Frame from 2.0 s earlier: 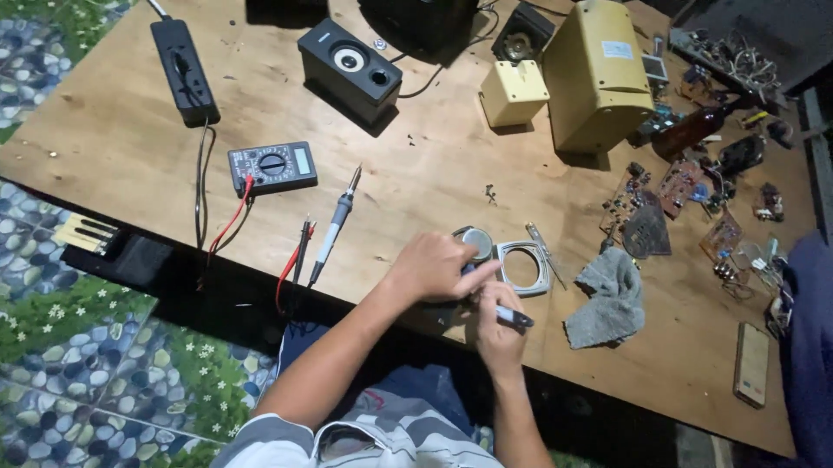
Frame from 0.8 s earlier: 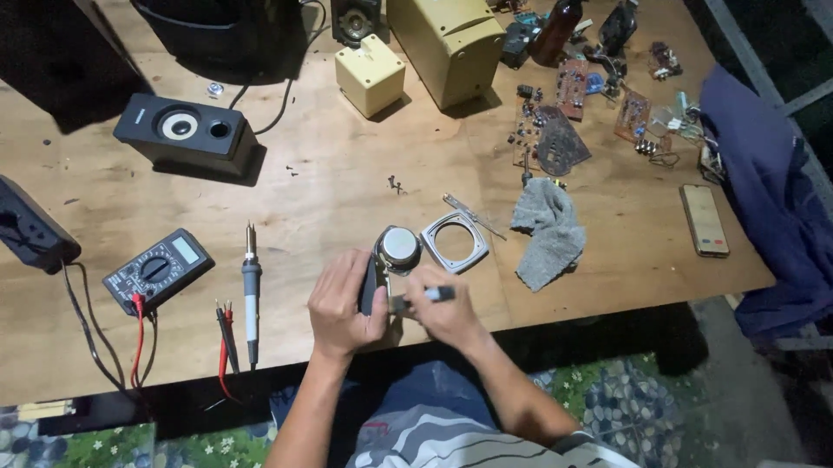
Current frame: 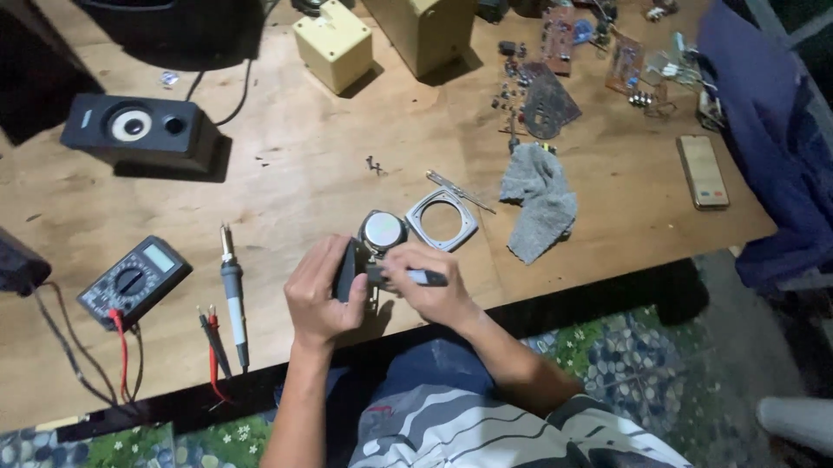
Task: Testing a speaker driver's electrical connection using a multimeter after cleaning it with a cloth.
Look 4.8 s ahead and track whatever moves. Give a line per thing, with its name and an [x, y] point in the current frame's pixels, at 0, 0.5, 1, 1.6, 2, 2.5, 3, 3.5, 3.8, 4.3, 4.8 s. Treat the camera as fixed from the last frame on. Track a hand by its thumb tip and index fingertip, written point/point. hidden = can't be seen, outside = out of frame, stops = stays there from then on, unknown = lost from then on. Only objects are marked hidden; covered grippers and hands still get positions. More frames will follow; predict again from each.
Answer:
small brush with gray handle: [406, 277] [405, 283] [403, 280] [407, 290] [417, 277] [419, 274] [412, 293] [405, 292] [408, 295] [410, 293] [412, 269]
black and cream speaker housing: [349, 270] [348, 270] [347, 269] [351, 267] [353, 272] [355, 274] [355, 276] [350, 278] [356, 284] [344, 279] [321, 280]
left hand: [370, 276]/[354, 238] [368, 273]/[354, 235] [369, 268]/[351, 235] [372, 270]/[352, 233] [372, 281]/[352, 236] [372, 286]/[356, 238] [368, 285]/[354, 239] [361, 284]/[351, 241] [376, 291]/[356, 250] [359, 287]/[346, 249] [336, 284]/[319, 248]
right hand: [386, 267]/[393, 279] [374, 273]/[383, 286] [389, 260]/[400, 285] [383, 276]/[390, 302] [405, 262]/[406, 287] [400, 256]/[392, 277] [401, 275]/[407, 297] [382, 274]/[391, 295] [383, 281]/[392, 299] [403, 270]/[399, 293] [416, 252]/[408, 270]

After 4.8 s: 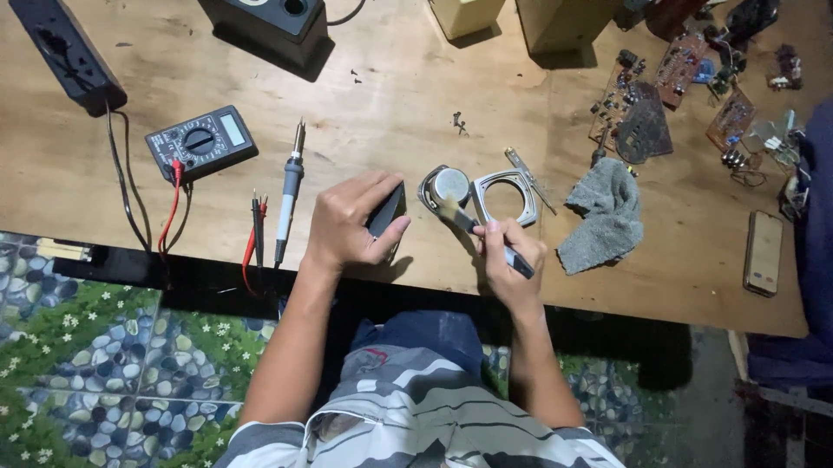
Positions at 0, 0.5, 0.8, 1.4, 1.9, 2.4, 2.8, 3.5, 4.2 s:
small brush with gray handle: [484, 234] [533, 202] [542, 203] stops
black and cream speaker housing: [387, 212] [364, 193] [372, 172] [353, 169] [353, 169] [333, 163] [335, 170] stops
round speaker driver: [446, 190] [446, 190] [446, 190] [444, 188] [420, 203] [386, 196] [396, 204] stops
silver square speaker frame: [505, 200] [505, 200] [505, 200] [502, 179] [476, 171] stops
red multimeter probe: [256, 229] [256, 229] [256, 229] [256, 229] [256, 229] [261, 233] [264, 233] [387, 280] [414, 290]
black multimeter probe: [258, 229] [258, 229] [258, 229] [258, 229] [258, 229] [244, 217] [247, 223] [370, 261] [369, 266]
left hand: [407, 220]/[402, 180] [374, 188]/[368, 150] [370, 159]/[367, 123] [327, 201]/[283, 158] [261, 235]/[213, 218] [248, 227]/[239, 230] [253, 228]/[245, 258] [372, 275]/[370, 303] [371, 282]/[382, 283]
right hand: [492, 220]/[474, 234] [532, 209]/[530, 201] [520, 221]/[553, 194] [427, 208]/[458, 165] [421, 226]/[403, 179] [370, 206]/[365, 165] [389, 223]/[397, 176] [377, 302]/[373, 293] [404, 289]/[409, 284]

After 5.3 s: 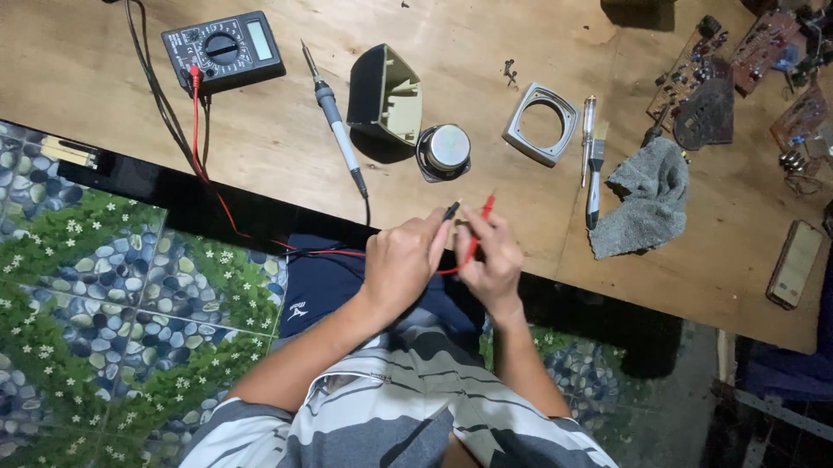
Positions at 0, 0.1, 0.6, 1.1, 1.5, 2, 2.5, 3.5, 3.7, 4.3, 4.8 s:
round speaker driver: [445, 149] [445, 149] [445, 149] [445, 149] [445, 149] [445, 149] [445, 149] [447, 152] [447, 151] [447, 140] [459, 128]
red multimeter probe: [482, 218] [474, 218] [475, 208] [470, 210] [473, 202] [477, 198] [475, 199] [472, 194] [473, 194] [477, 186] [495, 178]
black multimeter probe: [449, 213] [452, 217] [450, 218] [438, 220] [415, 212] [413, 197] [417, 196] [419, 196] [419, 195] [418, 185] [428, 173]
left hand: [451, 223]/[445, 217] [455, 226]/[452, 211] [448, 247]/[430, 253] [444, 224]/[430, 225] [421, 189]/[416, 215] [421, 171]/[423, 200] [426, 169]/[427, 199] [428, 169]/[429, 198] [428, 169]/[429, 198] [426, 159]/[428, 187] [438, 148]/[437, 162]
right hand: [461, 226]/[462, 212] [454, 229]/[455, 209] [455, 213]/[456, 203] [448, 222]/[451, 211] [473, 213]/[464, 184] [487, 211]/[487, 208] [483, 211]/[482, 208] [480, 208]/[478, 208] [480, 207]/[477, 206] [479, 197]/[481, 197] [488, 187]/[491, 180]

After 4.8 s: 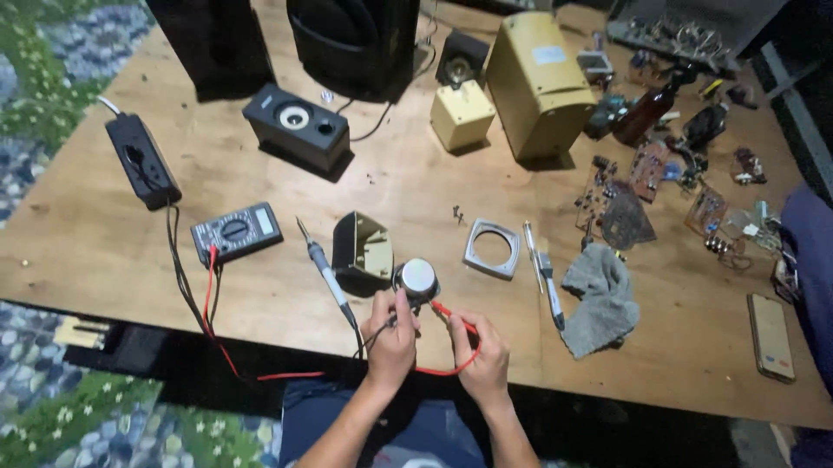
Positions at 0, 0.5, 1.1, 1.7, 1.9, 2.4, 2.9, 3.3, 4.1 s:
red multimeter probe: [449, 315] [447, 312] [444, 326] [443, 332] stops
right hand: [454, 322]/[456, 316] [450, 321]/[451, 313] [446, 327]/[442, 327] [445, 332]/[440, 331] stops

